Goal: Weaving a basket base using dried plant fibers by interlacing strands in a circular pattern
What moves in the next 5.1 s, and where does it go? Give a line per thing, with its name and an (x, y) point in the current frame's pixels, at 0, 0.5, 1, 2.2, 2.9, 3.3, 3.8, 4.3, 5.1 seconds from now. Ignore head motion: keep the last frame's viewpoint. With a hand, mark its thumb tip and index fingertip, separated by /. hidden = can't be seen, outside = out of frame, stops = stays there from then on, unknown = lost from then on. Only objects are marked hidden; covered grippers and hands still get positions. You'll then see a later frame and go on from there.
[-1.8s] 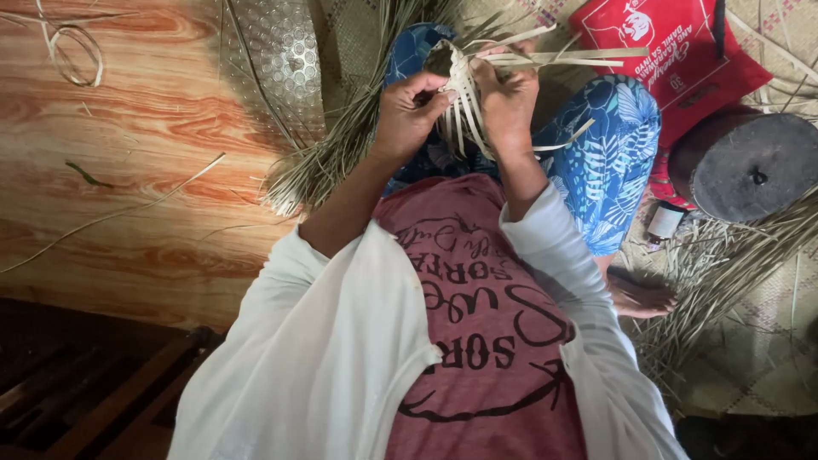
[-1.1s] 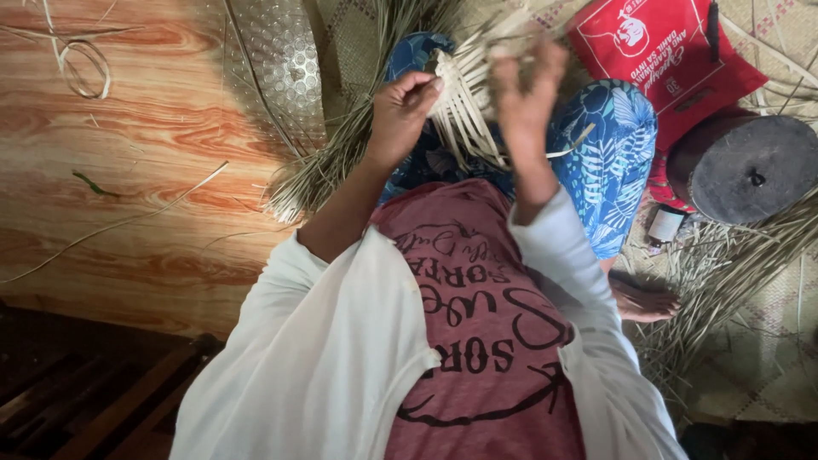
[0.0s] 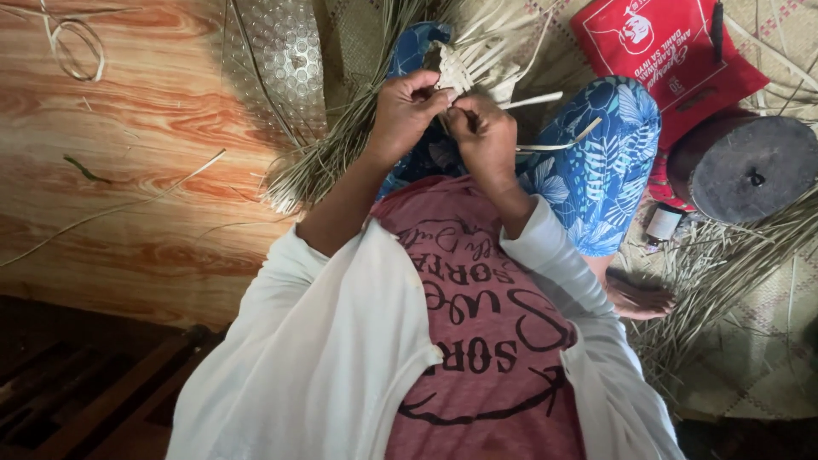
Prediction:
left hand: (450, 98)/(446, 79) (444, 93)/(442, 90) (436, 80)/(437, 88) (445, 101)/(456, 73) (436, 88)/(438, 59) (438, 78)/(438, 69) (444, 97)/(445, 90) (444, 96)/(445, 90) (442, 100)/(442, 83)
right hand: (455, 115)/(453, 112) (458, 120)/(456, 120) (449, 125)/(450, 126) (467, 83)/(470, 79) (521, 95)/(562, 69) (448, 119)/(452, 115) (467, 85)/(497, 52) (465, 82)/(487, 66) (462, 85)/(464, 73)

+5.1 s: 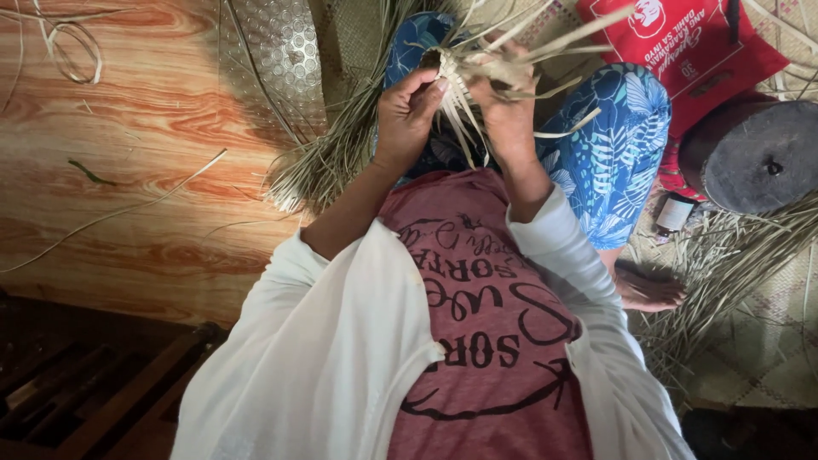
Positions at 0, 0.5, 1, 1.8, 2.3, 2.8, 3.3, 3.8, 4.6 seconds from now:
partly woven straw basket: (458, 74) (461, 71) (471, 62) (467, 59) stops
left hand: (444, 92)/(443, 74) (456, 96)/(455, 88) (436, 61)/(446, 61) (450, 79)/(449, 70) (444, 71)/(443, 67) (437, 63)/(446, 65) (426, 50)/(418, 91) (449, 75)/(447, 70) (449, 81)/(446, 69)
right hand: (464, 76)/(466, 64) (476, 69)/(506, 38) (448, 131)/(449, 125) (459, 102)/(460, 93) (450, 111)/(454, 111) (450, 110)/(451, 101) (449, 114)/(446, 105) (453, 101)/(455, 95) (450, 107)/(454, 105)

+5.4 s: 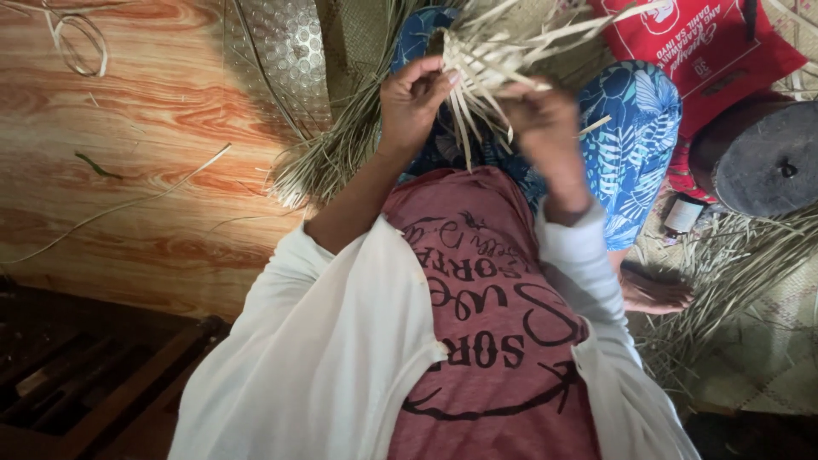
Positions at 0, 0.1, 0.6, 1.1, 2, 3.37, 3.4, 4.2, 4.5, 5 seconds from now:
partly woven straw basket: (473, 61) (473, 59) (472, 62) (472, 62) (474, 68) (480, 74) (479, 74) (502, 45) (492, 10) (498, 2)
left hand: (456, 82)/(453, 67) (461, 86)/(456, 74) (460, 93)/(455, 83) (467, 88)/(463, 90) (464, 92)/(463, 85) (470, 92)/(473, 89) (470, 92)/(473, 89) (463, 63)/(468, 47) (449, 40)/(447, 17) (453, 24)/(451, 6)
right hand: (507, 110)/(497, 94) (554, 74)/(551, 64) (484, 71)/(495, 60) (498, 60)/(507, 69) (488, 77)/(518, 44) (504, 58)/(511, 52) (503, 58)/(506, 53) (495, 144)/(491, 136) (628, 89)/(646, 56) (817, 143)/outside

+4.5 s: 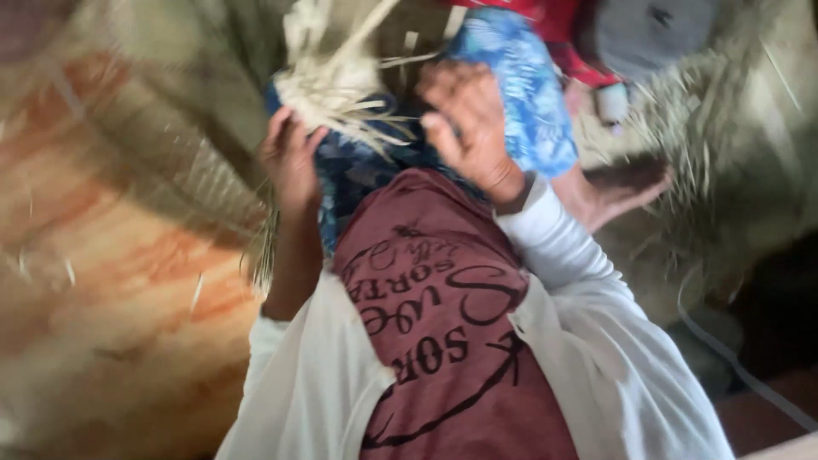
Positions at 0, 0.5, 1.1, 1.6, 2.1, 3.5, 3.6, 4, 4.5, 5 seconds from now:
partly woven straw basket: (325, 89) (323, 83) (347, 96) (364, 104) (351, 107) (339, 109) (336, 109) (337, 112) stops
left hand: (301, 125)/(293, 109) (294, 115)/(288, 102) (316, 121)/(314, 109) (340, 131)/(337, 116) (334, 130)/(329, 115) (326, 124)/(327, 120) (319, 124)/(327, 125) (333, 134)/(332, 129) (324, 129)/(327, 127) (314, 123)/(322, 137)
right hand: (422, 115)/(419, 88) (662, 68)/(660, 59) (678, 177)/(685, 170) unknown

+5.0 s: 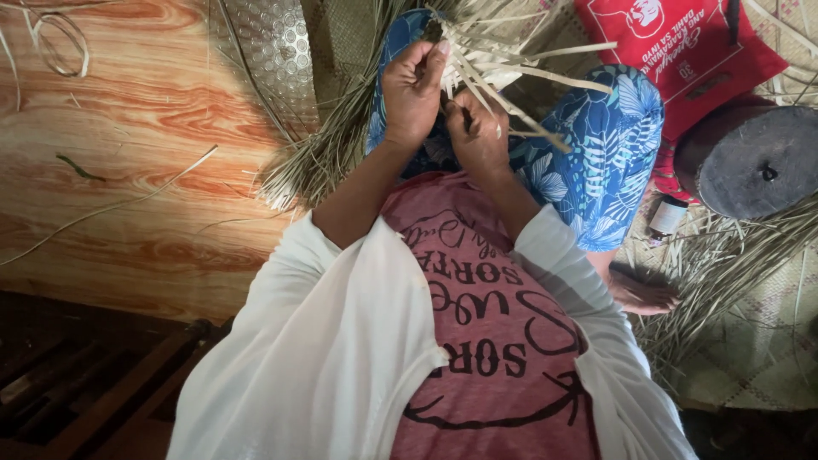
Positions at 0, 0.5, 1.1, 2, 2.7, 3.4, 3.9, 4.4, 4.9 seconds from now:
partly woven straw basket: (468, 56) (471, 56) (479, 57) (480, 48) (481, 42) (484, 42) (482, 45) (473, 52) (477, 49)
left hand: (444, 50)/(443, 70) (451, 59)/(456, 70) (450, 72)/(461, 57) (455, 70)/(456, 50) (454, 65)/(456, 45) (459, 66)/(459, 46) (465, 67)/(462, 51) (457, 64)/(456, 59) (449, 53)/(452, 49)
right hand: (453, 108)/(455, 118) (450, 114)/(449, 114) (478, 94)/(476, 89) (462, 97)/(466, 91) (467, 96)/(477, 77) (485, 96)/(482, 78) (466, 91)/(469, 90) (457, 109)/(453, 106) (470, 107)/(471, 100)

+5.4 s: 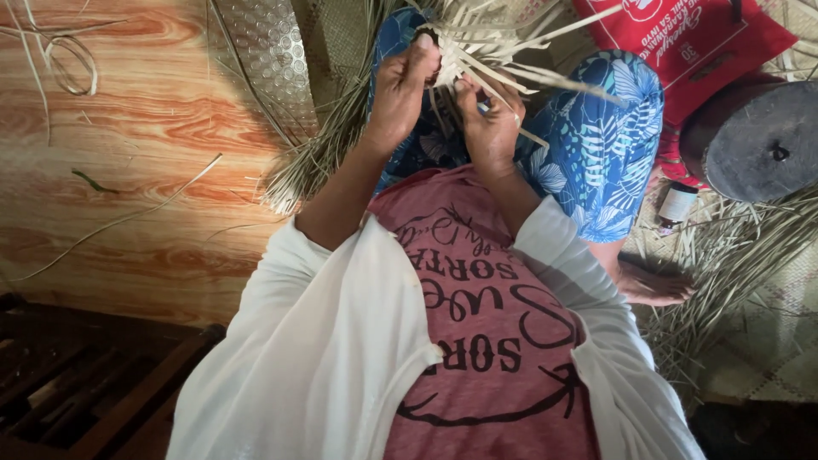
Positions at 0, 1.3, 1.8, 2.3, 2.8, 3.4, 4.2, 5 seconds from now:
partly woven straw basket: (460, 54) (469, 55) (472, 55) (474, 50) (472, 51) (473, 59) (478, 62) (481, 54)
left hand: (427, 49)/(442, 74) (446, 52)/(445, 71) (452, 68)/(456, 64) (449, 57)/(453, 56) (448, 68)/(449, 70) (456, 83)/(460, 77) (455, 66)/(468, 62) (457, 79)/(454, 42)
right hand: (462, 86)/(466, 80) (455, 107)/(451, 106) (455, 100)/(455, 104) (455, 109)/(452, 102) (472, 96)/(469, 87) (489, 56)/(498, 47) (598, 77)/(611, 39) (492, 94)/(515, 31)

